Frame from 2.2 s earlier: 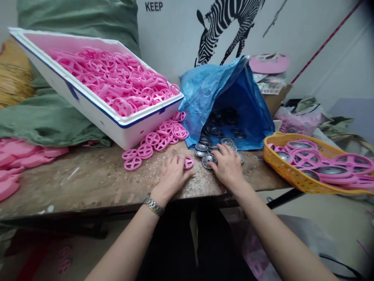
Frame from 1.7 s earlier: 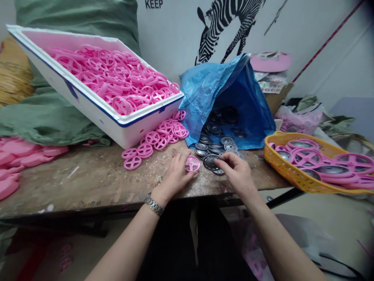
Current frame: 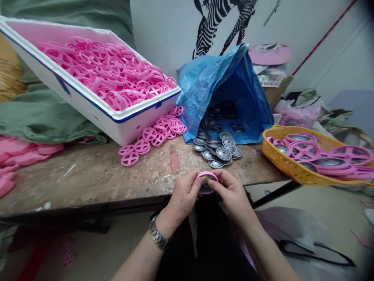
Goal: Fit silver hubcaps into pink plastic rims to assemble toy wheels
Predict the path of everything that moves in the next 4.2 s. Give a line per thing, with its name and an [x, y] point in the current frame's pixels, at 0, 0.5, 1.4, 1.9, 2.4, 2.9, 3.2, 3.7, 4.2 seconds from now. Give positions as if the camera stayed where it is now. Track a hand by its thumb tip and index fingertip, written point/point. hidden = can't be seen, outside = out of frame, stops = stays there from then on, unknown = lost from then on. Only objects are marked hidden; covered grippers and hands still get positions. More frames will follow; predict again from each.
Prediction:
pink plastic rim: [206, 181] [212, 180] [319, 148] stops
silver hubcap: [206, 184] [212, 181] [319, 147] stops
pink plastic rim: hidden hidden hidden hidden [148, 134] [189, 160] [198, 173] [203, 173] [207, 175]
silver hubcap: hidden hidden hidden [223, 153] [226, 160] [218, 164] [206, 173] [204, 177] [207, 177]
left hand: [204, 176]/[207, 181] [206, 185]/[210, 177] [201, 177]/[202, 169] [177, 157]/[175, 145] [159, 143]/[159, 144] [180, 168]/[184, 169] [189, 179]/[198, 175] [205, 176]/[204, 173] [207, 182]/[208, 176]
right hand: [207, 180]/[206, 178] [213, 175]/[210, 178] [256, 150]/[250, 149] [221, 156]/[223, 147] [228, 156]/[230, 157] [223, 159]/[224, 165] [210, 165]/[213, 169] [207, 168]/[212, 167] [209, 175]/[207, 173]

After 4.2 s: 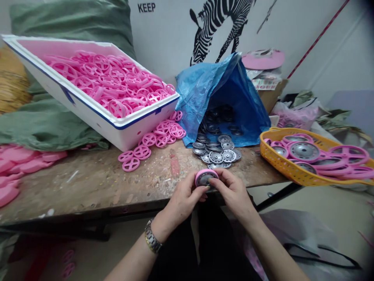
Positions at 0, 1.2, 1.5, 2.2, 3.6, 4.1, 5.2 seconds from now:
pink plastic rim: [206, 178] [249, 160] [306, 148] hidden hidden hidden hidden
silver hubcap: [206, 180] [248, 161] hidden hidden hidden hidden hidden
pink plastic rim: hidden hidden hidden hidden [194, 176] [200, 184] [207, 186]
silver hubcap: hidden hidden hidden [227, 154] [217, 167] [204, 177] [208, 188]
left hand: [207, 185]/[207, 179] [207, 186]/[206, 173] [196, 181]/[198, 174] [168, 146]/[165, 136] [191, 171]/[189, 175] [195, 178]/[196, 178] [206, 187]/[206, 182]
right hand: [209, 178]/[207, 177] [257, 158]/[252, 158] [290, 151]/[274, 148] [224, 157]/[223, 150] [222, 167]/[220, 164] [215, 185]/[203, 177] [212, 192]/[213, 173]

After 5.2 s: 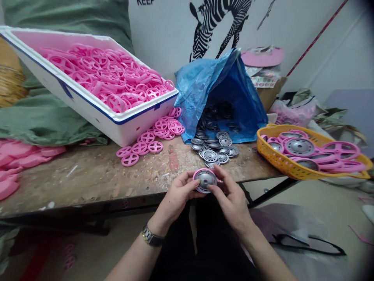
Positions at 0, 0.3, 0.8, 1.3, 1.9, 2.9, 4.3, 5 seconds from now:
pink plastic rim: [205, 179] [208, 183] [211, 191] [214, 200] [261, 191] hidden hidden hidden
silver hubcap: [205, 181] [208, 188] [211, 193] [214, 203] [261, 192] hidden hidden hidden
pink plastic rim: [155, 147] [155, 147] [155, 147] [155, 147] [155, 147] [155, 147] [191, 160] [206, 176]
silver hubcap: hidden hidden hidden hidden hidden [211, 160] [216, 162] [210, 171]
left hand: [204, 180]/[203, 176] [207, 186]/[212, 184] [213, 197]/[215, 189] [213, 211]/[212, 185] [225, 214]/[222, 184] [179, 168]/[181, 160] [191, 158]/[190, 160] [198, 180]/[199, 164]
right hand: [209, 185]/[211, 167] [212, 184]/[209, 179] [214, 187]/[212, 185] [217, 210]/[216, 195] [270, 191]/[261, 184] [208, 158]/[213, 153] [221, 159]/[223, 164] [214, 166]/[215, 170]

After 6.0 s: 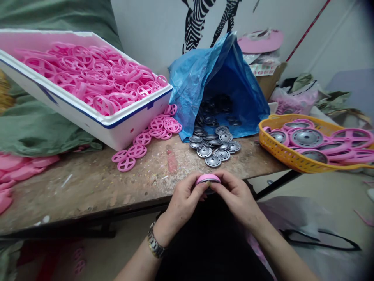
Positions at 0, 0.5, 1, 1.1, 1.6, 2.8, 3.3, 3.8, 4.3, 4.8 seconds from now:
pink plastic rim: [208, 181] [208, 182] [207, 180] [208, 179] [317, 131] hidden hidden hidden hidden hidden
silver hubcap: [208, 186] [208, 185] [207, 182] [208, 181] [317, 129] hidden hidden hidden hidden hidden
pink plastic rim: hidden hidden hidden hidden hidden [120, 159] [136, 156] [185, 174] [195, 182] [193, 182]
silver hubcap: hidden hidden hidden hidden hidden [223, 156] [221, 157] [206, 165] [203, 175] [195, 183]
left hand: [207, 183]/[210, 182] [209, 185]/[211, 180] [207, 184]/[207, 174] [208, 184]/[206, 171] [195, 180]/[196, 172] [139, 161]/[134, 155] [142, 160]/[143, 161] [176, 183]/[182, 182] [192, 182]/[192, 181] [197, 186]/[197, 180]
right hand: [210, 182]/[207, 181] [210, 179]/[208, 182] [211, 183]/[207, 179] [211, 181]/[208, 179] [286, 134]/[269, 134] [226, 147]/[222, 145] [226, 157]/[226, 155] [214, 169]/[208, 165] [215, 179]/[204, 175] [209, 190]/[193, 182]

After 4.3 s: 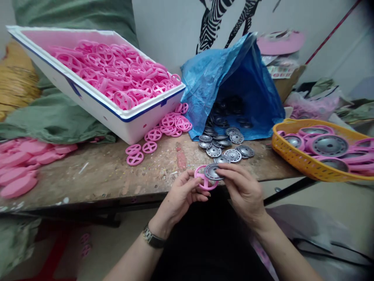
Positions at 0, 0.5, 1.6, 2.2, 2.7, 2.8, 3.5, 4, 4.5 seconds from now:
pink plastic rim: [205, 178] [203, 178] [215, 187] [213, 188] [220, 190] [234, 182] [324, 145] stops
silver hubcap: [214, 172] [205, 179] [215, 192] [213, 190] [220, 191] [234, 184] [324, 143] stops
pink plastic rim: [135, 158] [135, 158] [135, 158] [135, 158] [135, 158] [135, 158] [135, 158] [136, 157] [167, 164]
pink plastic rim: [133, 149] [133, 149] [133, 149] [133, 149] [133, 149] [133, 149] [133, 149] [133, 149] [174, 155]
pink plastic rim: [150, 148] [150, 148] [150, 148] [150, 148] [150, 148] [150, 148] [150, 148] [150, 148] [179, 143]
left hand: [203, 177]/[202, 177] [208, 181]/[207, 176] [216, 191]/[218, 191] [213, 189]/[216, 187] [220, 194]/[221, 181] [219, 195]/[218, 176] [164, 168]/[162, 159] [145, 158]/[133, 149] [174, 168]/[173, 154]
right hand: [225, 176]/[215, 171] [219, 187]/[204, 178] [218, 189]/[216, 191] [215, 187]/[214, 188] [229, 184]/[224, 187] [244, 176]/[239, 177] [249, 155]/[246, 148] [218, 164]/[222, 160] [224, 160]/[223, 155]

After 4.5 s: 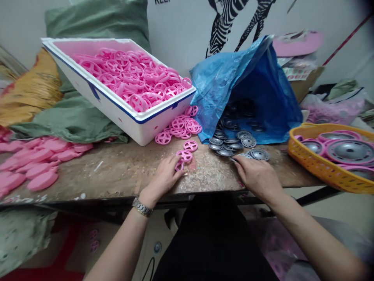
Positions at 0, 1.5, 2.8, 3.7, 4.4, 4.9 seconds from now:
pink plastic rim: [178, 165] hidden [236, 181] [239, 189] [296, 161] [351, 147]
silver hubcap: [237, 160] [232, 168] [236, 185] [238, 192] [294, 162] [351, 147]
pink plastic rim: [185, 156] [200, 157] [188, 166] stops
left hand: [185, 170]/[183, 156] [204, 162]/[199, 148] [236, 189]/[232, 174] [239, 198]/[239, 187] [221, 182]/[219, 166] [192, 171]/[186, 160]
right hand: [236, 163]/[235, 159] [229, 169]/[233, 161] [237, 181]/[235, 174] [238, 189]/[236, 188] [281, 167]/[277, 165] [348, 132]/[364, 118]

